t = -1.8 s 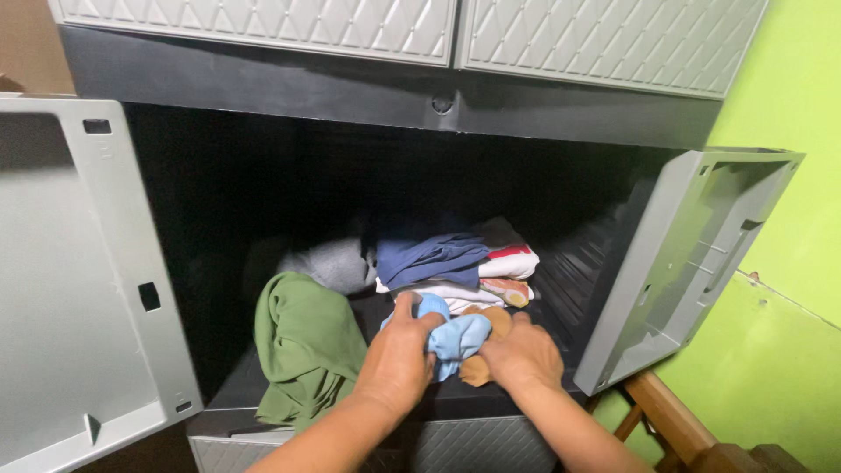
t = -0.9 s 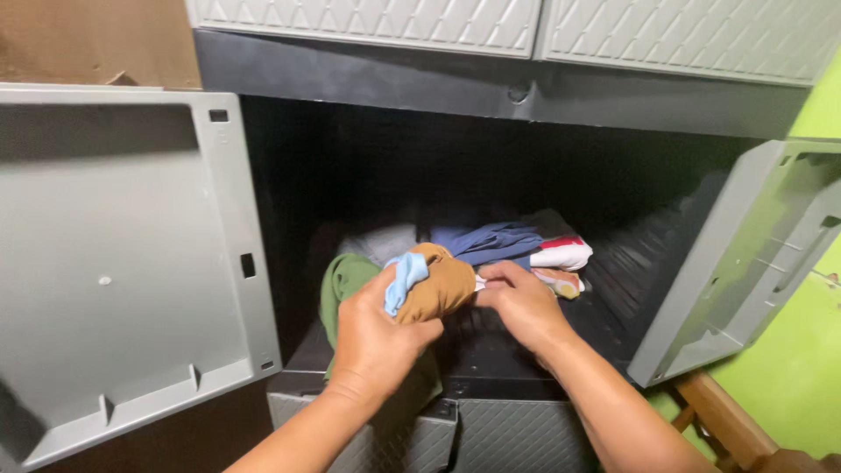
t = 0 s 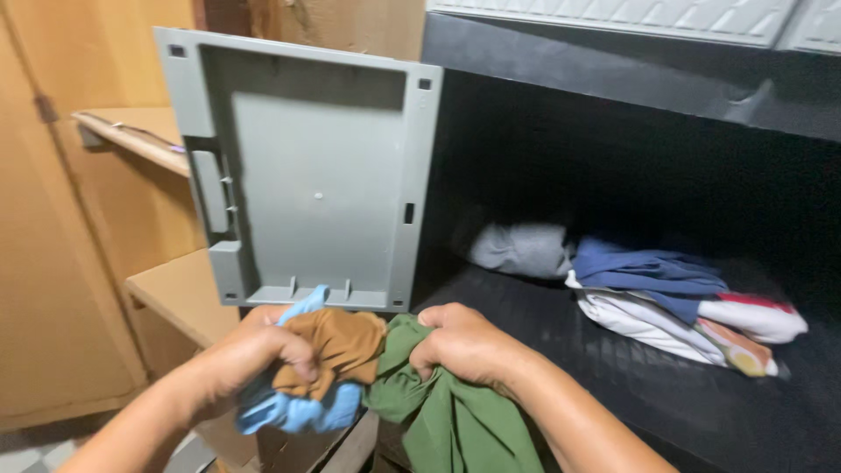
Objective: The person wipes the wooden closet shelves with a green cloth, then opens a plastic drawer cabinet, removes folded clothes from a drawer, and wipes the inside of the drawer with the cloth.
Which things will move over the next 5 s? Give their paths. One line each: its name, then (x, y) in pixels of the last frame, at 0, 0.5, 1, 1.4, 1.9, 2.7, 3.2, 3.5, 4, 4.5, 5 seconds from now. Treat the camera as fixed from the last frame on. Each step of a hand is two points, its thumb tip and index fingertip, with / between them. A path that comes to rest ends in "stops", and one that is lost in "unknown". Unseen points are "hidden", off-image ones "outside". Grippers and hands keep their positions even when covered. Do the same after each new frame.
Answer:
green cloth: (447, 410) outside outside (286, 426) (229, 384) outside outside outside outside outside outside
light blue and brown clothes bundle: (319, 365) outside outside (66, 378) (92, 290) outside hidden hidden hidden hidden hidden
left hand: (306, 368)/(324, 353) outside outside (94, 403)/(83, 362) (138, 352)/(134, 310) outside unknown
right hand: (428, 364)/(425, 355) outside/(213, 471) (272, 431)/(271, 432) (307, 390)/(288, 377) (248, 364)/(248, 362) outside outside outside outside outside outside

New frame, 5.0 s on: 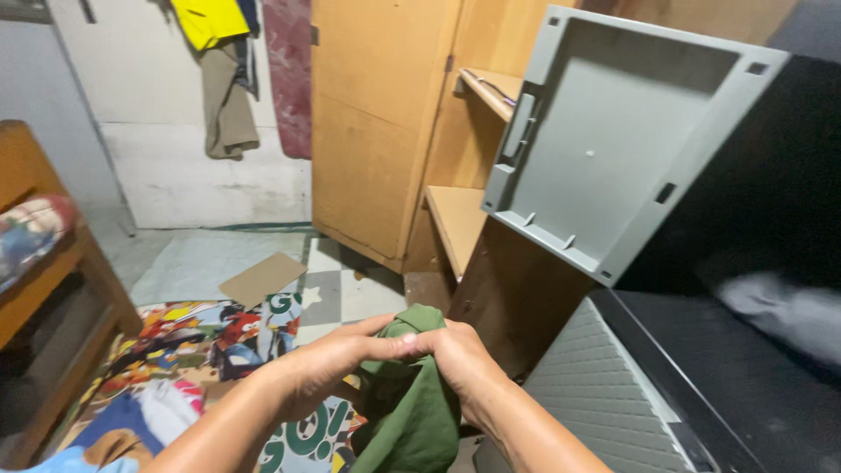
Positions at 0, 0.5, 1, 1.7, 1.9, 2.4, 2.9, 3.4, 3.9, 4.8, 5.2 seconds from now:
green cloth: (410, 394) (612, 394) (731, 421) (679, 409) (741, 470) outside (440, 415) (341, 442) (256, 466) (567, 416) outside
folded gray garment: (786, 313) (786, 313) (786, 313) (735, 301) (719, 317) (675, 334) (375, 323) (59, 463) (27, 460) hidden hidden
left hand: (402, 344)/(402, 328) (630, 346)/(644, 332) (714, 347)/(720, 351) (686, 281)/(706, 335) (691, 314)/(657, 322) (634, 337)/(632, 335) (346, 303)/(356, 305) (86, 451)/(78, 416) (154, 440)/(89, 416) (593, 336)/(601, 331) outside/(821, 396)
right hand: (416, 351)/(401, 336) (645, 293)/(636, 302) (817, 319)/(771, 330) (729, 361)/(692, 373) (781, 382)/(737, 405) (736, 363)/(725, 388) (419, 356)/(417, 363) outside (254, 417)/(249, 438) (622, 306)/(609, 319) outside

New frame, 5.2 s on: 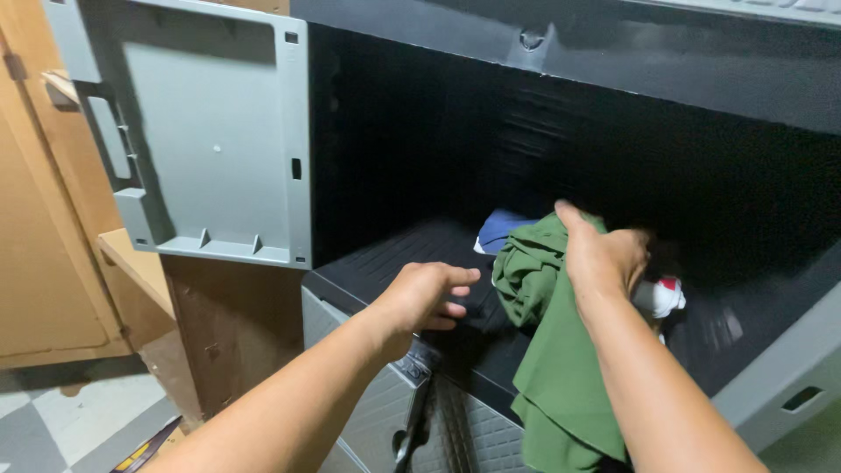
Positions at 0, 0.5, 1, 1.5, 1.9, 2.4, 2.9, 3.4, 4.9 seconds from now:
green cloth: (555, 328) (545, 330) (436, 381) (338, 405) outside outside outside outside (521, 350)
folded dark blue garment: (506, 231) (499, 239) (378, 295) (241, 360) outside outside outside hidden hidden
stack of folded white clothes with red stripe: (661, 296) (661, 296) (661, 296) (661, 296) (661, 296) (661, 296) (661, 296) (661, 296) (572, 259)
left hand: (473, 272)/(469, 284) (439, 269)/(436, 286) (360, 290)/(375, 282) (196, 372)/(209, 346) outside unknown
right hand: (559, 210)/(615, 233) (526, 237)/(536, 242) (429, 294)/(418, 304) (315, 331)/(303, 357) outside outside outside (176, 349)/(157, 408) (582, 302)/(594, 314)

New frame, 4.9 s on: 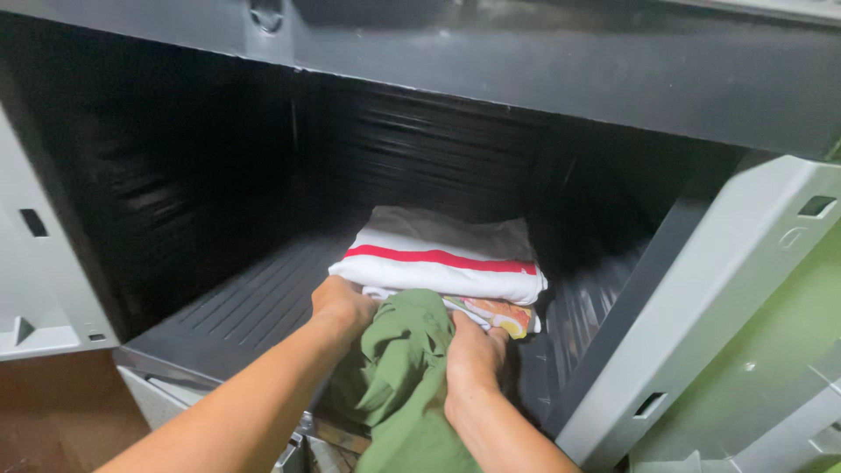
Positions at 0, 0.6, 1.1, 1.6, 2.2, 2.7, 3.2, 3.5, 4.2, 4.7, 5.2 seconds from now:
green cloth: (407, 374) (414, 413) (431, 424) (427, 426) outside outside hidden hidden outside (323, 336) (352, 315)
stack of folded white clothes with red stripe: (444, 265) (292, 320) (296, 314) (316, 320) (129, 467) hidden hidden hidden hidden hidden hidden
left hand: (385, 303)/(367, 295) (255, 359)/(248, 351) (250, 270)/(252, 264) (267, 292)/(284, 313) (33, 455)/(102, 433) unknown
right hand: (460, 309)/(477, 316) (470, 299)/(474, 313) (429, 281)/(436, 273) (424, 301)/(403, 334) (295, 426)/(280, 438) unknown

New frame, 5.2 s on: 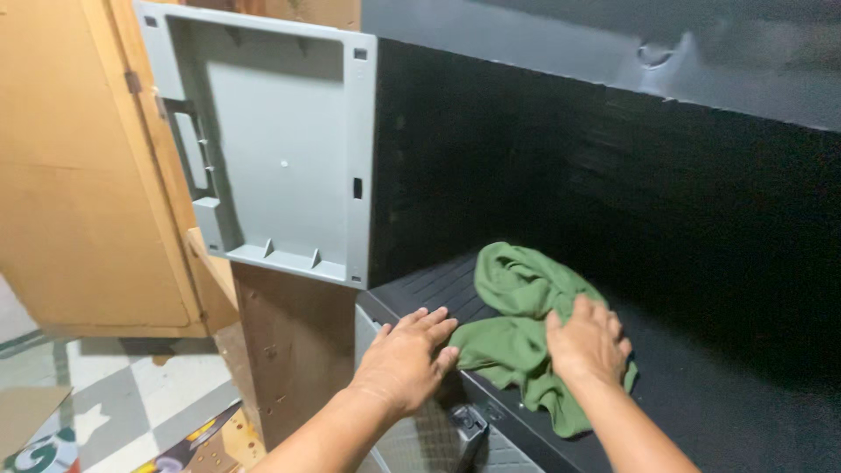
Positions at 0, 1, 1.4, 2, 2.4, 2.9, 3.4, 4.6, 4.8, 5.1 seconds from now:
green cloth: (532, 331) (477, 337) (674, 417) (644, 406) (642, 394) (546, 351) (531, 341) (492, 288) (475, 303) (543, 335)
left hand: (453, 351)/(451, 318) (455, 321)/(461, 295) (459, 315)/(464, 284) (462, 312)/(467, 281) (464, 312)/(466, 278) (469, 302)/(471, 270) (464, 302)/(469, 275) (462, 263)/(453, 230) (456, 252)/(453, 234) (459, 290)/(454, 258)
right hand: (545, 313)/(575, 285) (492, 342)/(516, 323) (660, 392)/(694, 350) (617, 375)/(662, 364) (615, 373)/(658, 358) (544, 339)/(578, 319) (518, 326)/(556, 305) (456, 269)/(476, 243) (443, 294)/(465, 268) (532, 329)/(572, 313)

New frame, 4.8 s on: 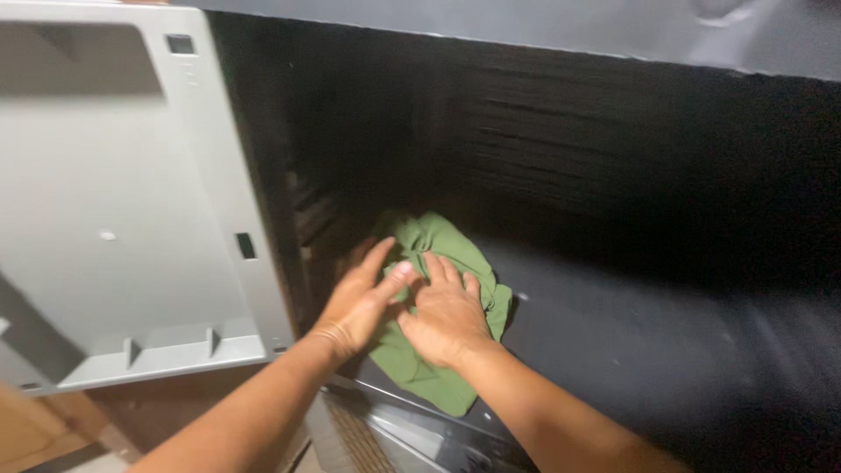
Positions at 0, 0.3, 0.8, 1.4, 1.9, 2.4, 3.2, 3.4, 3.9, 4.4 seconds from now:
green cloth: (440, 309) (522, 322) (550, 376) (651, 415) (671, 351) (662, 310) (676, 351) (685, 390) (654, 357) (637, 304)
left hand: (412, 266)/(394, 239) (423, 303)/(400, 264) (423, 308)/(391, 268) (427, 308)/(421, 273) (448, 312)/(421, 280) (451, 309)/(423, 269) (451, 308)/(424, 268) (450, 305)/(425, 267) (446, 305)/(424, 268) (447, 314)/(423, 273)
right hand: (404, 311)/(416, 271) (513, 322)/(541, 289) (543, 388)/(568, 375) (625, 421)/(637, 376) (594, 349)/(658, 324) (603, 276)/(652, 271) (604, 332)/(642, 314) (613, 378)/(645, 358) (659, 337)/(700, 300) (595, 299)/(641, 278)

